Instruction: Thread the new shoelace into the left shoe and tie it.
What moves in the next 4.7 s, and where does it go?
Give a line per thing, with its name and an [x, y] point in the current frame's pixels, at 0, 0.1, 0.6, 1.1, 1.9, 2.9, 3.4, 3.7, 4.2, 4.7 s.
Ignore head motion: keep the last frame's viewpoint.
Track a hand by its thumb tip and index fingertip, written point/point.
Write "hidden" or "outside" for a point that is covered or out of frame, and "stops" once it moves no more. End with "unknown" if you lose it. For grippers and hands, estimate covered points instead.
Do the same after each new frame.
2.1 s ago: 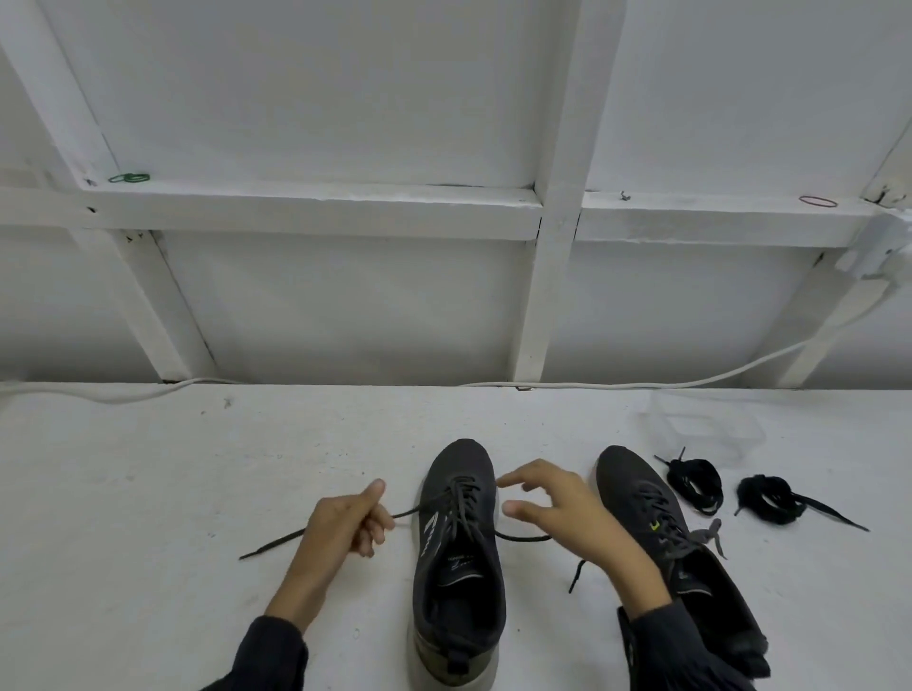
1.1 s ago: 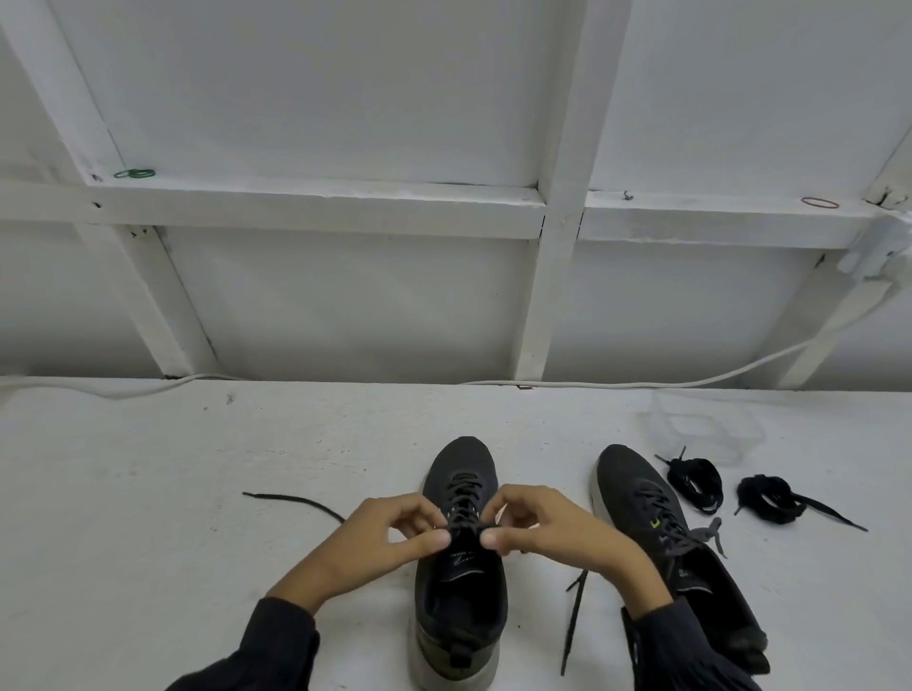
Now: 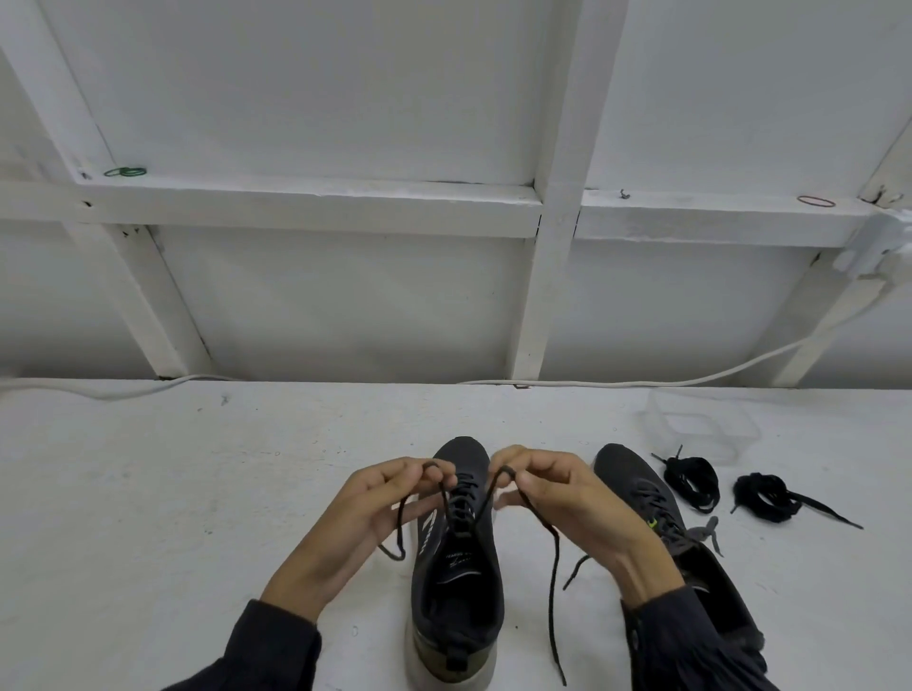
grey shoelace: [463, 507] [463, 504] [461, 495] [456, 490] [471, 510] [471, 501] [462, 523] [456, 525] [460, 517] [460, 517]
left hand: [421, 461]/[450, 479] [429, 457]/[455, 469] [442, 463]/[462, 448] [457, 479]/[462, 456] [466, 502]/[472, 482] [470, 509]/[464, 491] [371, 499]/[364, 502] [337, 522]/[331, 524] [378, 523]/[401, 473] [444, 507]/[425, 471]
right hand: [505, 475]/[491, 484] [491, 465]/[467, 468] [476, 465]/[459, 454] [463, 494]/[480, 467] [472, 467]/[473, 460] [475, 492]/[464, 509] [526, 516]/[525, 513] [535, 527]/[535, 525] [504, 493]/[498, 478] [466, 482]/[481, 460]

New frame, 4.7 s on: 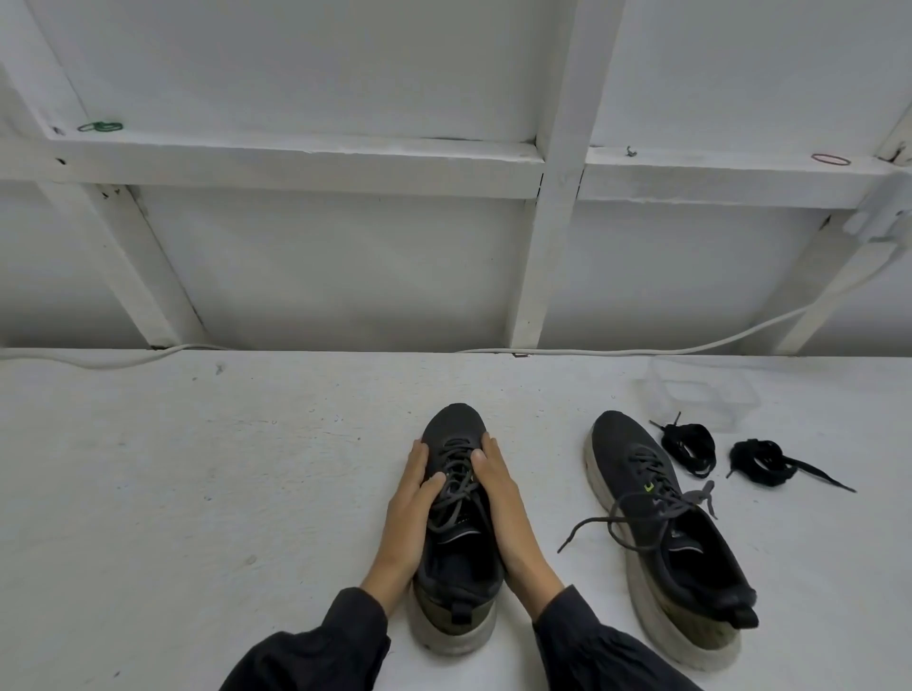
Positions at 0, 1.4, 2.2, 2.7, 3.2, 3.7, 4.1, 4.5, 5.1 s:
dark grey left sneaker: [457, 529] [457, 525] [458, 525] [461, 526] [464, 526] [462, 482] [459, 419] stops
dark grey right sneaker: [667, 536] [548, 521] [545, 518] [546, 518] [546, 520] [538, 480] [525, 418] [525, 414] [519, 412]
left hand: [443, 473]/[424, 438] [435, 486]/[415, 450] [431, 514]/[420, 471] [444, 539]/[431, 487] [496, 628]/[434, 496] [500, 569]/[447, 463] [489, 484]/[445, 407] [488, 476]/[444, 400] [616, 425]/[594, 358]
right hand: [465, 449]/[480, 427] [577, 482]/[562, 451] [600, 511]/[590, 476] [602, 508]/[587, 476] [585, 532]/[570, 482] [521, 578]/[553, 462] [520, 488]/[542, 395] [513, 482]/[537, 391] [691, 394]/[702, 360]

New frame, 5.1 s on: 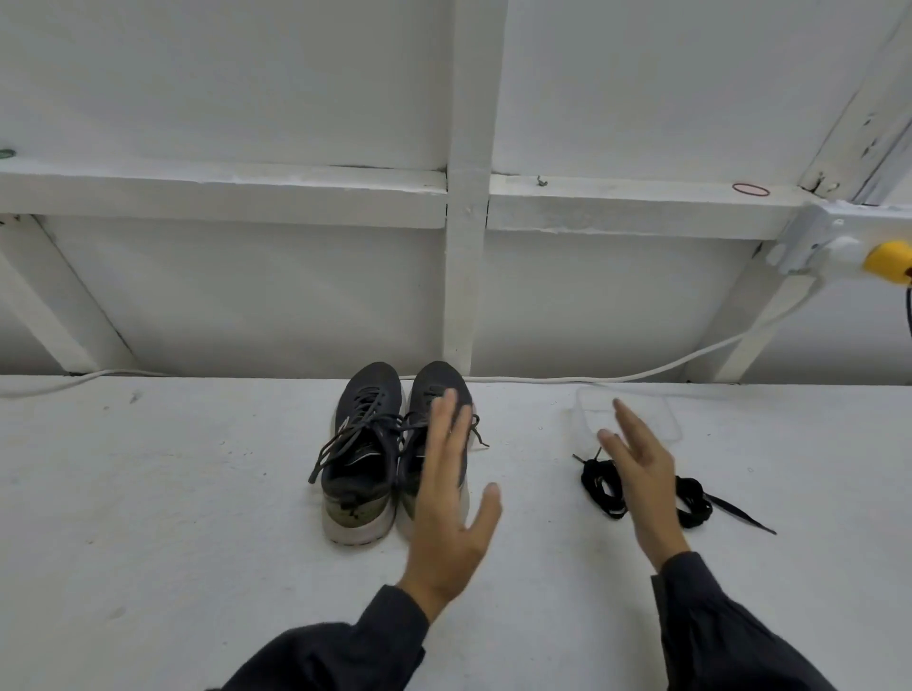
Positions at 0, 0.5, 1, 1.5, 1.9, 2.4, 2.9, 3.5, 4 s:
clear plastic container: [627, 419] [625, 424] [523, 404] stops
coiled black shoelace: [603, 486] [603, 486] [603, 486] [603, 486] [603, 486] [622, 484] [542, 487] [509, 465] [513, 463]
coiled black shoelace with loose end: [691, 502] [691, 502] [691, 502] [691, 502] [691, 502] [679, 502] [599, 497] [550, 470] [553, 470]
left hand: [494, 474]/[471, 402] [607, 401]/[574, 400] [507, 385]/[476, 380] [515, 407]/[482, 379] [517, 409]/[484, 378] [646, 503]/[635, 456] [555, 493]/[552, 461] [518, 468]/[513, 440] [520, 468]/[517, 438]
right hand: [596, 433]/[610, 397] [666, 397]/[664, 395] [558, 385]/[564, 372] [548, 384]/[562, 364] [552, 380]/[571, 358] [653, 503]/[660, 468] [575, 504]/[580, 466] [534, 476]/[534, 444] [536, 476]/[537, 443]

